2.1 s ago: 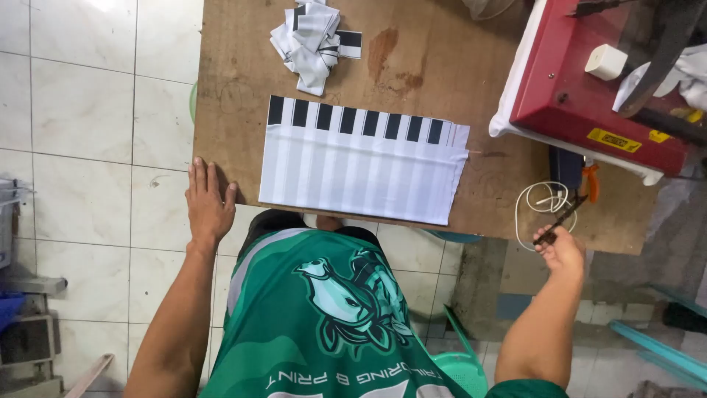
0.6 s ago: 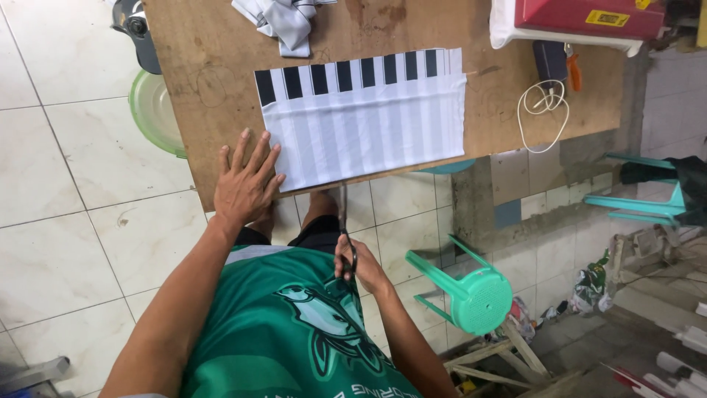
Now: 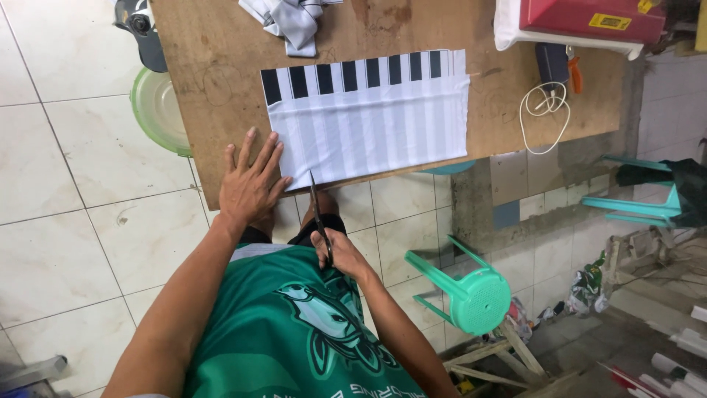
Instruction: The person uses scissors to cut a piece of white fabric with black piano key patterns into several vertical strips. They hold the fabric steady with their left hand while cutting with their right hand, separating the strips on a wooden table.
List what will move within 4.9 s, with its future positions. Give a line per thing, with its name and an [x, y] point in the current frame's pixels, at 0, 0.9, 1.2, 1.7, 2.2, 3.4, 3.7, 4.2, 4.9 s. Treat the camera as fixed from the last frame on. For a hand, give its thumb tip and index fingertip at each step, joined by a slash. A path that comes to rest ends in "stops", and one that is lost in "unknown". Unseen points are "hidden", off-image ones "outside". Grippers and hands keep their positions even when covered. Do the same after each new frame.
dark metal scissors: [319, 221] [316, 222] [314, 213] [312, 199] [311, 186] [306, 159] [304, 147] [300, 129] [305, 116]
right hand: [310, 235]/[315, 247] [304, 232]/[313, 254] [299, 221]/[311, 244] [294, 208]/[312, 234] [293, 193]/[311, 219] [289, 163]/[305, 191] [286, 154]/[304, 181] [283, 129]/[300, 162] [288, 120]/[303, 153]

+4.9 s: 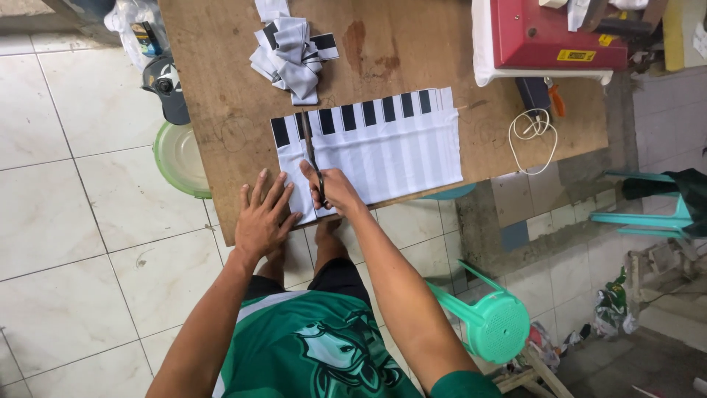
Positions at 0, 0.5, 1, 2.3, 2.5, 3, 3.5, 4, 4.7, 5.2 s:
dark metal scissors: [312, 157] [374, 252] [404, 267] [419, 324] [421, 327] [415, 331] [439, 322] [440, 317] [431, 315] [429, 309]
left hand: [301, 214]/[294, 185] [303, 209]/[291, 182] [325, 235]/[316, 223] [411, 267]/[405, 257] [408, 267]/[404, 255] [409, 265]/[404, 254] [411, 264]/[405, 253] [416, 260]/[414, 255] [416, 259]/[415, 255] [411, 260]/[407, 247]
right hand: [297, 161]/[311, 189] [366, 256]/[371, 282] [397, 276]/[406, 298] [447, 355]/[422, 358] [448, 353]/[427, 353] [442, 353]/[423, 350] [473, 356]/[442, 347] [441, 336]/[466, 356] [437, 346]/[452, 353] [433, 343]/[450, 350]

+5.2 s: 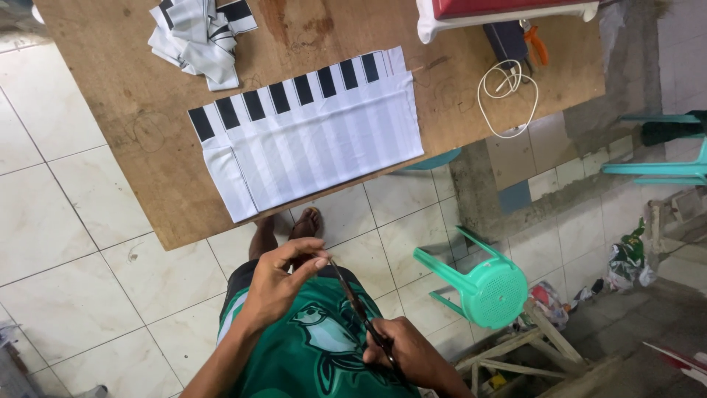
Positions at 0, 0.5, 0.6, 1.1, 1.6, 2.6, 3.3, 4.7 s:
dark metal scissors: [357, 308] [352, 321] [357, 307] [333, 258] [305, 254] [292, 242] [290, 235] [276, 209]
left hand: [325, 261]/[325, 245] [277, 245]/[282, 252] [231, 239]/[234, 272] [133, 204]/[139, 217] [255, 186]/[244, 163] [255, 186]/[244, 161] [264, 193]/[251, 163] [263, 197]/[246, 163]
right hand: [357, 346]/[377, 351] [369, 352]/[376, 356] [364, 335]/[373, 348] [327, 271]/[338, 289] [298, 265]/[311, 286] [282, 252]/[291, 271] [277, 247]/[289, 267] [261, 223]/[282, 245]

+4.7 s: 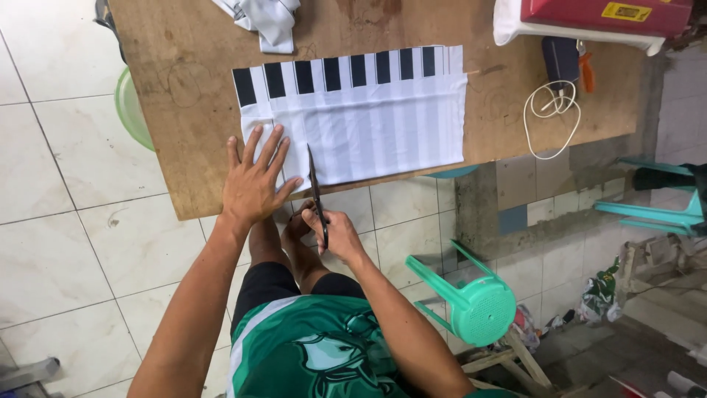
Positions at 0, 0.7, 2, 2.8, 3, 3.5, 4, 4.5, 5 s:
dark metal scissors: [316, 196] [311, 166] [302, 122] [334, 174] [370, 234] [355, 220] [347, 212] [347, 209] [343, 189]
white fabric strip with black tip: [256, 124] [253, 119] [252, 124] [243, 136] stops
white fabric strip with black tip: hidden hidden [283, 115] [285, 134] [282, 127] stops
left hand: [301, 180]/[289, 140] [298, 176]/[288, 137] [298, 173]/[287, 133] [288, 184]/[274, 147] [310, 183]/[302, 149] [328, 175]/[325, 145] stops
right hand: [299, 208]/[316, 235] [295, 179]/[312, 209] [280, 121]/[299, 155] [329, 186]/[332, 218] [365, 236]/[363, 267] [345, 230]/[350, 254] [337, 223]/[343, 247] [334, 220]/[346, 246] [331, 198]/[342, 226]

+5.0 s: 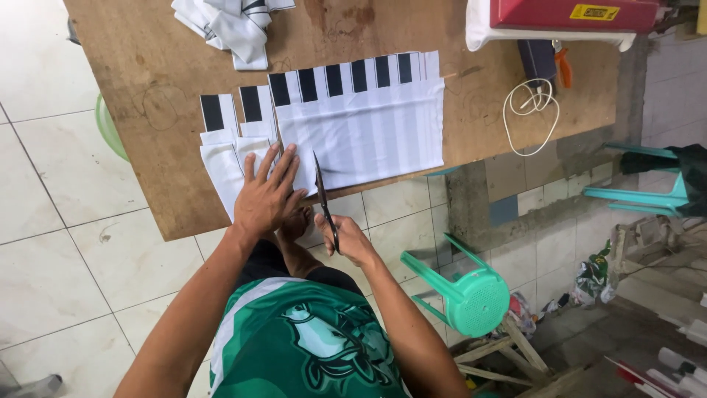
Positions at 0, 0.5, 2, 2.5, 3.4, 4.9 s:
dark metal scissors: [324, 202] [320, 191] [314, 148] [308, 120] [370, 232] [355, 219]
left hand: [307, 190]/[299, 159] [308, 191]/[298, 158] [308, 190]/[300, 156] [306, 191]/[299, 157] [335, 181]/[329, 146] [335, 182]/[325, 147]
right hand: [312, 213]/[325, 239] [306, 204]/[325, 229] [297, 151]/[312, 181] [290, 130]/[308, 158] [365, 243]/[368, 265] [342, 230]/[354, 252]

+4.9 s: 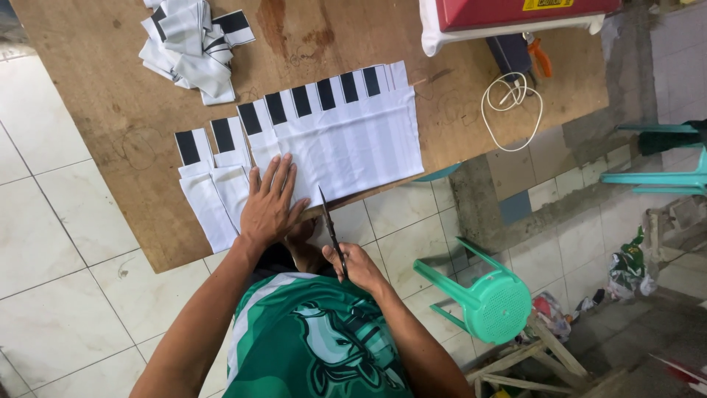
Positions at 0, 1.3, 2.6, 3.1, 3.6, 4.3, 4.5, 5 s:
dark metal scissors: [333, 233] [325, 209] [313, 171] [307, 154] [301, 133] [374, 245] stops
white fabric strip with black tip: [265, 153] [265, 153] [265, 153] [265, 153] [265, 153] [265, 153] [261, 161] [265, 168]
left hand: [310, 200]/[296, 167] [310, 201]/[292, 166] [309, 201]/[291, 165] [307, 201]/[291, 166] [309, 203]/[299, 169] [324, 177]/[320, 149] [313, 159]/[311, 134] [314, 137]/[302, 98]
right hand: [320, 246]/[337, 266] [309, 222]/[329, 245] [297, 172]/[315, 202] [289, 157]/[308, 185] [283, 138]/[303, 167] [365, 256]/[374, 278] [358, 254]/[370, 275] [359, 255]/[375, 277]

